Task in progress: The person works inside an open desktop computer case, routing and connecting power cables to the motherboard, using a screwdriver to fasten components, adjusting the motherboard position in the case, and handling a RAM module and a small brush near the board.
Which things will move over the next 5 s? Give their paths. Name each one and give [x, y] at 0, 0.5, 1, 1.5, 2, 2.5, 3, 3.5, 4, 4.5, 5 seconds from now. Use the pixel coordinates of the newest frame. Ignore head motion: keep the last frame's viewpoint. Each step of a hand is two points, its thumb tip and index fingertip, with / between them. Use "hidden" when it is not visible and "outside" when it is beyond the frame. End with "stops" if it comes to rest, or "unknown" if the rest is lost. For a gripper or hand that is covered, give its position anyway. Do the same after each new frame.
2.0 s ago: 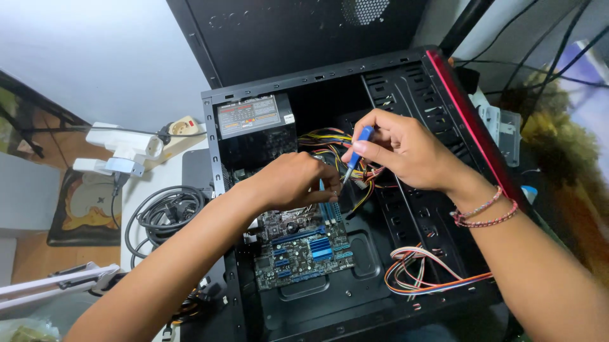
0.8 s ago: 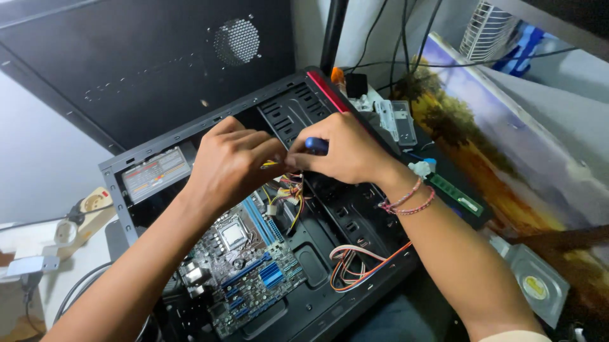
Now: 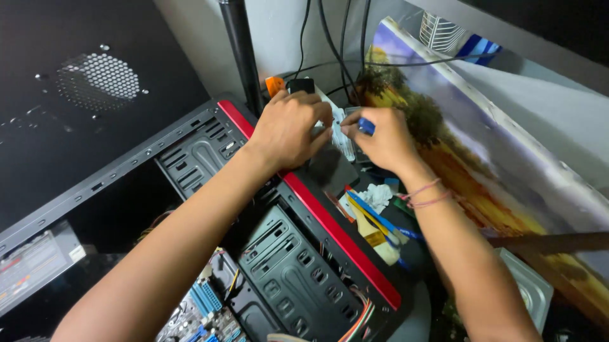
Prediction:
blue-handled screwdriver: [364, 126] [346, 123] [359, 119] [215, 226] outside outside outside hidden hidden hidden hidden
left hand: [331, 133]/[323, 126] [328, 130]/[314, 126] [296, 148]/[285, 138] [156, 322]/[155, 301] outside outside outside outside outside outside outside
right hand: [343, 131]/[345, 125] [339, 124]/[338, 118] [342, 118]/[341, 112] [192, 233]/[188, 220] outside outside outside outside outside outside outside

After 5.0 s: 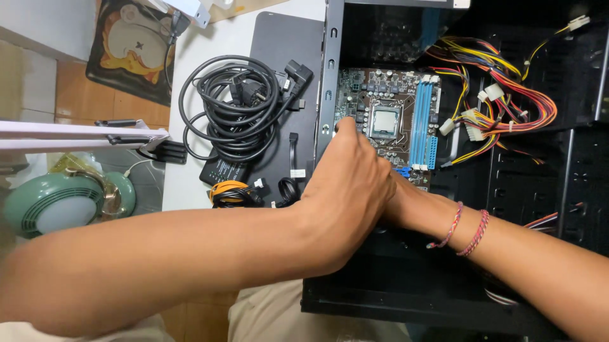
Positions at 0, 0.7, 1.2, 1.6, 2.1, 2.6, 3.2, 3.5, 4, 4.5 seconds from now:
left hand: [352, 201]/[348, 179] [351, 207]/[343, 187] [353, 203]/[350, 179] [350, 202]/[347, 177] [352, 199]/[347, 176] [348, 199]/[341, 177] [354, 187]/[345, 183] [354, 191]/[351, 176] [347, 195]/[355, 176] [340, 200]/[347, 184]
right hand: [347, 191]/[342, 177] [333, 175]/[334, 166] [336, 190]/[338, 171] [337, 187]/[342, 163] [337, 185]/[334, 155] [336, 178]/[333, 154] [336, 180]/[339, 156] [338, 180]/[339, 159] [337, 179]/[342, 165] [344, 174]/[352, 164]

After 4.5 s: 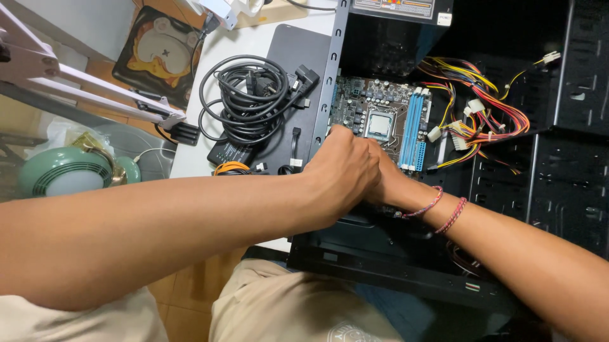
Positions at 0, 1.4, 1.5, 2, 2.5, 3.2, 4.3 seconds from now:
left hand: [337, 193]/[344, 180] [346, 189]/[345, 170] [343, 188]/[343, 165] [347, 181]/[346, 161] [349, 175]/[343, 161] [341, 184]/[337, 171] [338, 186]/[333, 174]
right hand: [341, 176]/[350, 169] [337, 182]/[347, 166] [337, 182]/[343, 165] [339, 184]/[345, 165] [341, 186]/[345, 169] [335, 186]/[341, 162] [333, 182]/[340, 155]

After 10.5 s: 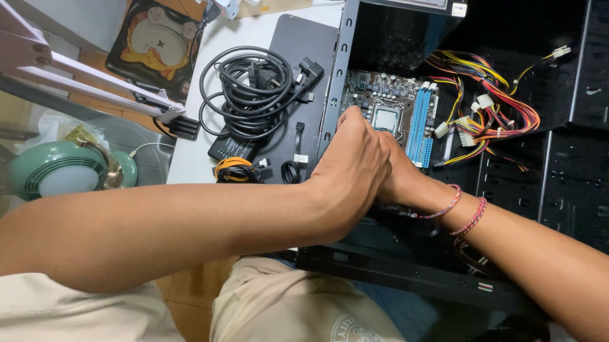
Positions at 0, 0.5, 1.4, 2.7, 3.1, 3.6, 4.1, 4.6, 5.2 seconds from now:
blue-handled screwdriver: hidden hidden [509, 123] outside outside outside outside outside outside
left hand: [354, 171]/[349, 162] [355, 178]/[354, 165] [442, 194]/[446, 154] outside outside outside outside outside outside
right hand: [347, 174]/[352, 151] [350, 169]/[356, 140] [514, 130]/[544, 80] outside outside outside outside outside outside

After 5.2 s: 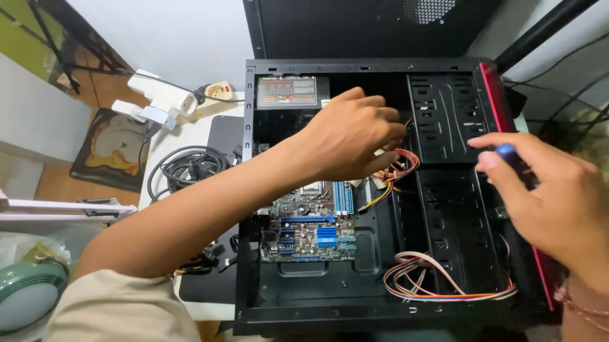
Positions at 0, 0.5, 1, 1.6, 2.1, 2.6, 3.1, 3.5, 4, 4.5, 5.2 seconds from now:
blue-handled screwdriver: [511, 161] [349, 165] hidden hidden hidden hidden hidden hidden hidden hidden hidden
bundle of multicolored power supply cables: [392, 166] [361, 128] [366, 127] [367, 132] [374, 128] [377, 108] [376, 136] [378, 141] [376, 139] [377, 118] [382, 113]
left hand: [395, 159]/[387, 143] [316, 171]/[314, 152] [308, 180]/[306, 161] [309, 179]/[302, 163] [311, 179]/[303, 162] [312, 177]/[306, 161] [309, 178]/[304, 161] [308, 177]/[306, 160] [309, 177]/[302, 160] [311, 177]/[304, 159] [311, 176]/[306, 156]
right hand: [484, 154]/[480, 137] [355, 166]/[352, 154] [368, 144]/[371, 149] [365, 168]/[353, 150] [359, 148]/[361, 149] [362, 127]/[365, 128] [373, 193]/[371, 178] [369, 190]/[371, 185] [363, 180]/[365, 178] [368, 146]/[372, 148] [374, 141]/[375, 143]

